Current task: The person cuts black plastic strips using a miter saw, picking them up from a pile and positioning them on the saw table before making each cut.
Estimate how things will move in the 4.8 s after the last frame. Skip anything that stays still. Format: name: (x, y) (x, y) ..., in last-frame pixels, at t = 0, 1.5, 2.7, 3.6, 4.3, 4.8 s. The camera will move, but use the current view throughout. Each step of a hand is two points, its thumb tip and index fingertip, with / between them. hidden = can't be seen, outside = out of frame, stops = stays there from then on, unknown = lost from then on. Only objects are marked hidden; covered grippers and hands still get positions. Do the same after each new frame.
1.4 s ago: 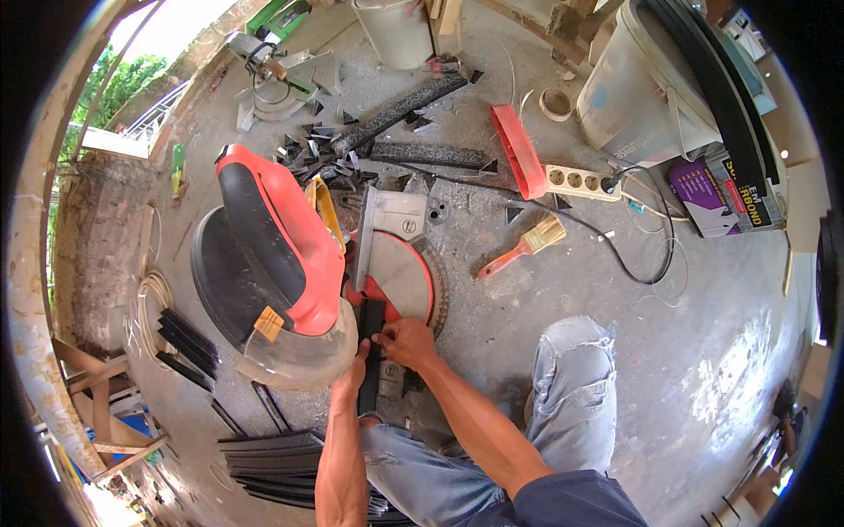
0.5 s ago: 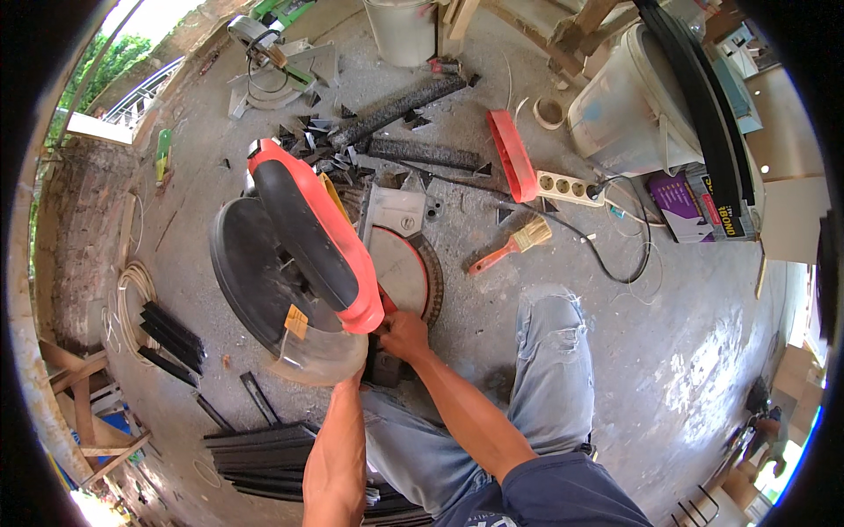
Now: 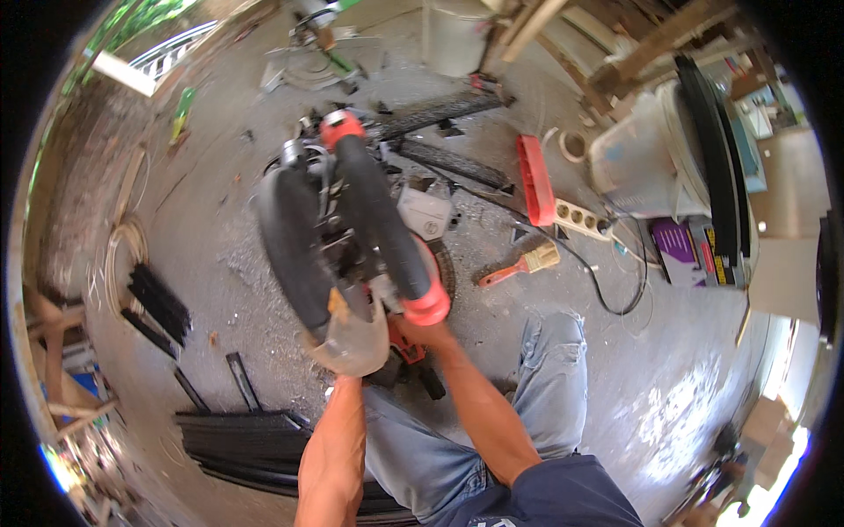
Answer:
long black plastic strip: hidden (369, 339) (363, 334) (363, 324) stops
red and black miter saw: (356, 257) (361, 283) (334, 276) (334, 280) (328, 281) (322, 283)
left hand: (366, 333)/(356, 330) (375, 350)/(359, 353) (368, 351)/(357, 351) (366, 341)/(356, 342) stops
right hand: (391, 314)/(396, 313) (466, 371)/(481, 341) (451, 326)/(438, 324) (443, 296)/(422, 308) (455, 295)/(430, 309) (458, 296)/(430, 312)

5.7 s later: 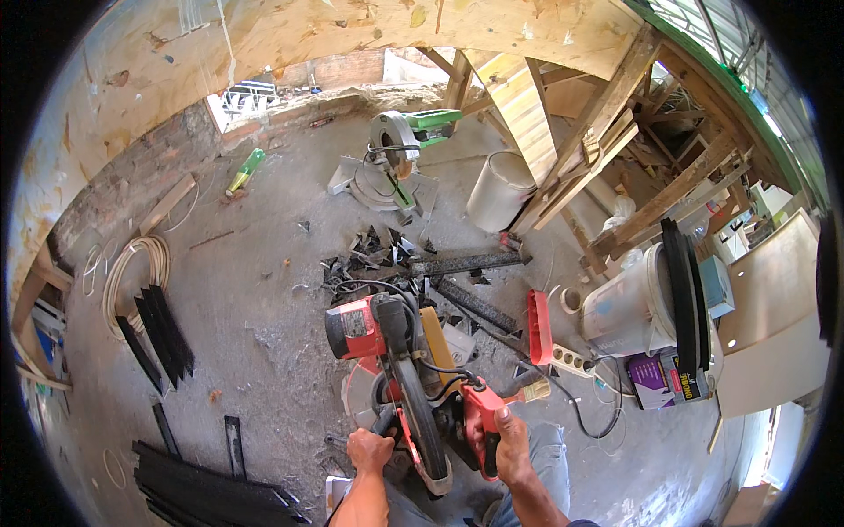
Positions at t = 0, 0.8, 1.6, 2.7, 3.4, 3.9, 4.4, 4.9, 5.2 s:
right hand: (503, 408)/(475, 422) (517, 416)/(484, 426) (509, 423)/(476, 428) (502, 424)/(471, 427) stops

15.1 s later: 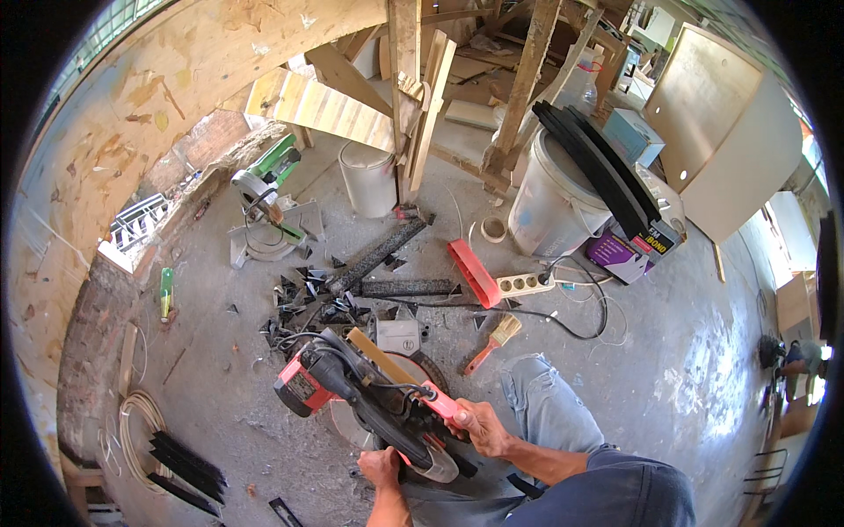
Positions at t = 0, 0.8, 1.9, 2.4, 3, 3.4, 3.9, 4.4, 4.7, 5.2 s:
long black plastic strip: hidden hidden hidden hidden hidden (386, 475) (386, 474) (385, 464) (386, 478) (363, 484)
red and black miter saw: (369, 399) (368, 400) (368, 400) (369, 400) (373, 399) (370, 401) (368, 404) (380, 405) (382, 408) (390, 424)
left hand: (385, 448)/(380, 459) (386, 450)/(375, 457) (380, 450)/(376, 457) (382, 448)/(376, 456) (380, 453)/(375, 456) (372, 447)/(367, 453) (378, 440)/(361, 451) (386, 462)/(367, 478) (395, 487)/(384, 493) (376, 501)/(365, 502)
right hand: (459, 410)/(450, 424) (458, 413)/(450, 425) (459, 416)/(450, 427) (463, 418)/(451, 428) (467, 421)/(453, 428) (456, 429)/(445, 417) (447, 425)/(445, 413) (450, 415)/(440, 404) (451, 405)/(445, 404) (464, 391)/(461, 398)

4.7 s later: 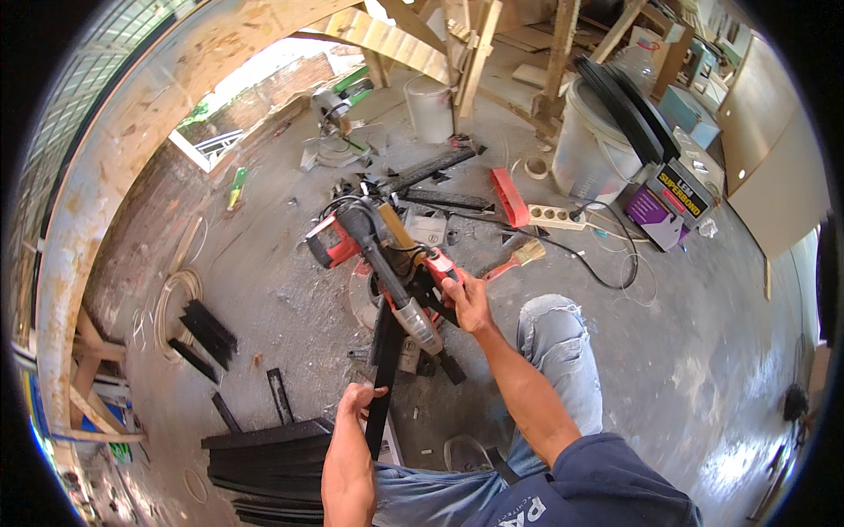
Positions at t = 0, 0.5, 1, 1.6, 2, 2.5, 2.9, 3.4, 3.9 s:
long black plastic strip: (381, 377) (354, 364) (341, 393) (257, 351) (249, 378) (220, 384) (221, 372) (239, 350) (253, 293)
red and black miter saw: (388, 274) (387, 277) (407, 303) (367, 281) stops
left hand: (385, 387)/(374, 394) (359, 384)/(349, 387) (335, 347)/(322, 343) (270, 375)/(271, 377) (254, 381)/(258, 385) (226, 385)/(231, 380) (230, 383)/(239, 390) (242, 362)/(253, 364) (231, 345)/(251, 335)
right hand: (446, 277)/(445, 285) (460, 263)/(458, 275) (466, 208)/(455, 206) (380, 150)/(393, 164) (372, 155)/(392, 163) (480, 183)/(480, 199) (487, 200)/(485, 208) (417, 285)/(412, 256) (380, 362)/(376, 345)

